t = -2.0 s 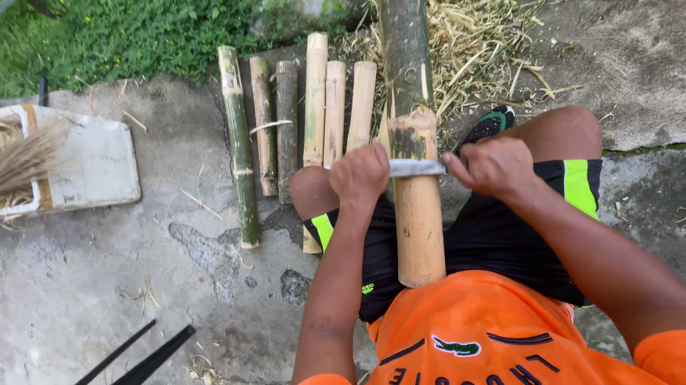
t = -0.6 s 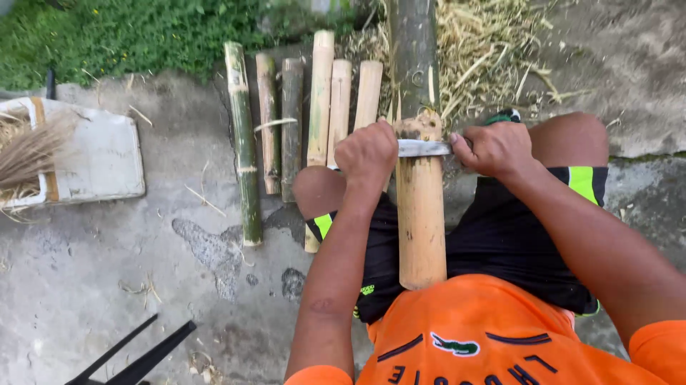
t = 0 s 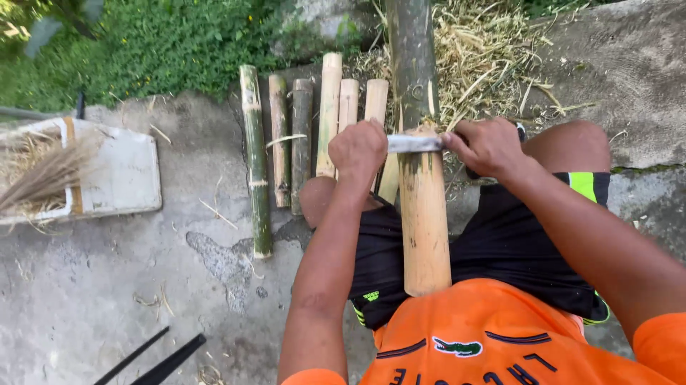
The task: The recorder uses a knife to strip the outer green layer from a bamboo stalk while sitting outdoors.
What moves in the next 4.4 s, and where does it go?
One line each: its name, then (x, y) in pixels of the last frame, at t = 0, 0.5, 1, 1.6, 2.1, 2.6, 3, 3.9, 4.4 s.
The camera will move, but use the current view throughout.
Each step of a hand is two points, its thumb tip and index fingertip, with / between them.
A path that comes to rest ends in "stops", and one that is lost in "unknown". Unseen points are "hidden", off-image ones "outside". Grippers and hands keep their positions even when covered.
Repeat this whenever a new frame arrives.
long steel knife: (420, 143) (425, 161) (419, 175) (416, 149) (413, 143) (416, 165) (416, 128) (417, 129) (426, 144)
left hand: (373, 116)/(368, 138) (375, 135)/(368, 157) (371, 152)/(366, 177) (366, 126)/(362, 153) (362, 120)/(362, 143) (372, 139)/(368, 161) (370, 107)/(366, 131) (365, 111)/(367, 140) (376, 126)/(376, 155)
right hand: (445, 137)/(464, 142) (459, 141)/(467, 155) (456, 154)/(461, 164) (454, 128)/(463, 144) (450, 121)/(459, 138) (454, 143)/(460, 160) (452, 111)/(458, 127) (452, 101)/(467, 114) (461, 117)/(474, 129)

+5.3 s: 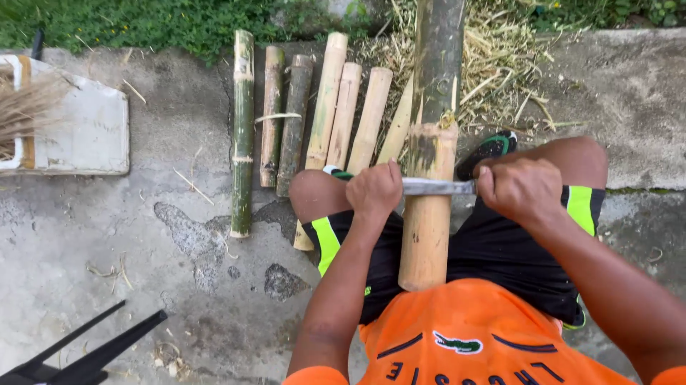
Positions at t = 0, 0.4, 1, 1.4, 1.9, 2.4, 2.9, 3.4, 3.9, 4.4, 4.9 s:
long steel knife: (442, 187) (441, 195) (444, 183) (439, 188) (442, 186) (439, 179) (441, 183) (447, 110) (442, 111) (441, 153) (433, 185)
left hand: (394, 159)/(390, 177) (394, 159)/(389, 182) (395, 153)/(391, 173) (391, 155)/(385, 173) (393, 154)/(388, 177) (392, 148)/(386, 168) (395, 152)/(388, 173) (410, 86)/(381, 65) (440, 196)/(423, 180) (428, 189)/(396, 171) (375, 171)/(393, 183)
right hand: (482, 166)/(497, 181) (481, 168)/(493, 180) (482, 162)/(487, 172) (480, 170)/(492, 181) (481, 168)/(490, 179) (482, 161)/(493, 176) (483, 163)/(492, 173) (488, 101)/(495, 122) (482, 109)/(485, 135) (484, 146)/(484, 168) (474, 174)/(477, 193)

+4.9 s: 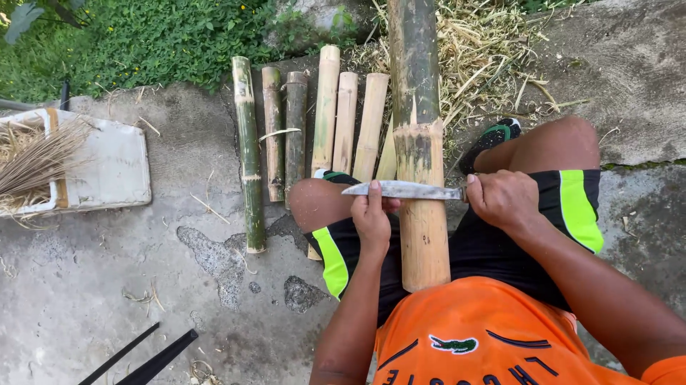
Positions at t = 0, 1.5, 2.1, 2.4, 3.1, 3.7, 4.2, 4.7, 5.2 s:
long steel knife: (431, 191) (426, 183) (424, 139) (426, 165) (427, 155) (434, 142) (436, 150) (438, 166) (439, 167)
left hand: (372, 182)/(391, 193) (332, 162)/(353, 180) (329, 118)/(349, 137) (337, 134)/(353, 155) (342, 121)/(353, 149) (335, 99)/(350, 116) (415, 120)/(387, 135) (402, 137)/(389, 161) (396, 142)/(391, 166)
right hand: (470, 177)/(476, 195) (468, 168)/(474, 181) (465, 123)/(472, 139) (467, 149)/(471, 161) (466, 140)/(469, 153) (467, 130)/(474, 146) (472, 137)/(483, 156) (475, 146)/(484, 158) (474, 147)/(483, 161)

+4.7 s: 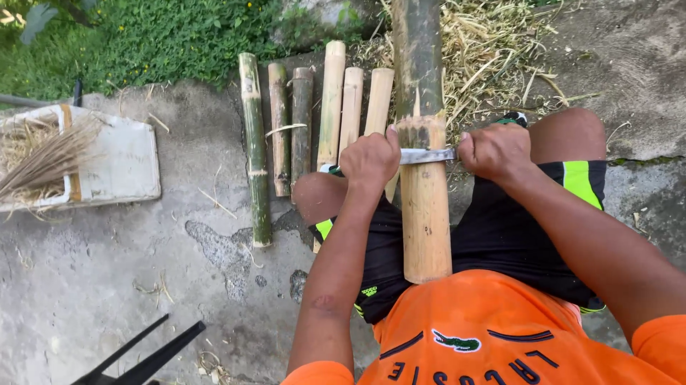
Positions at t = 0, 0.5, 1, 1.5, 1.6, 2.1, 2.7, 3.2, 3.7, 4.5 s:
long steel knife: (429, 155) (429, 156) (430, 170) (434, 177) (437, 179) (435, 158) (443, 209) (433, 206) (429, 191) (436, 207)
left hand: (391, 127)/(380, 151) (386, 133)/(383, 157) (388, 147)/(384, 172) (394, 154)/(387, 181) (396, 157)/(391, 183) (395, 140)/(389, 160) (403, 186)/(395, 204) (398, 188)/(393, 199) (393, 174)/(384, 189) (399, 184)/(391, 191)
right hand: (464, 133)/(474, 146) (464, 135)/(474, 149) (464, 150)/(475, 162) (467, 154)/(478, 167) (470, 161)/(479, 174) (467, 141)/(474, 149) (477, 190)/(485, 199) (462, 185)/(466, 199) (461, 170)/(470, 180) (465, 185)/(471, 198)

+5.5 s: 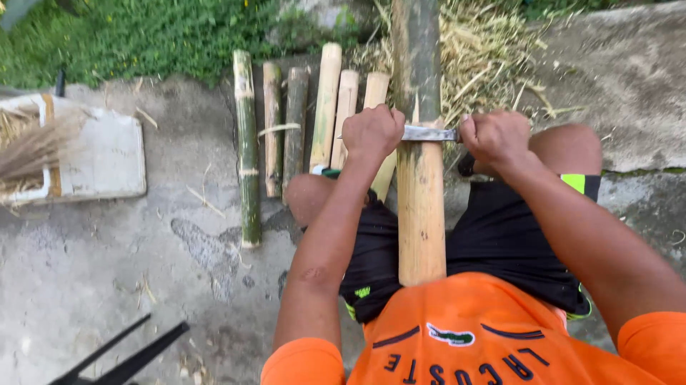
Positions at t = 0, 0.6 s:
long steel knife: (431, 134) (425, 163)
left hand: (391, 112)/(382, 125) (381, 140)/(376, 147)
right hand: (464, 118)/(471, 135) (462, 143)/(481, 160)

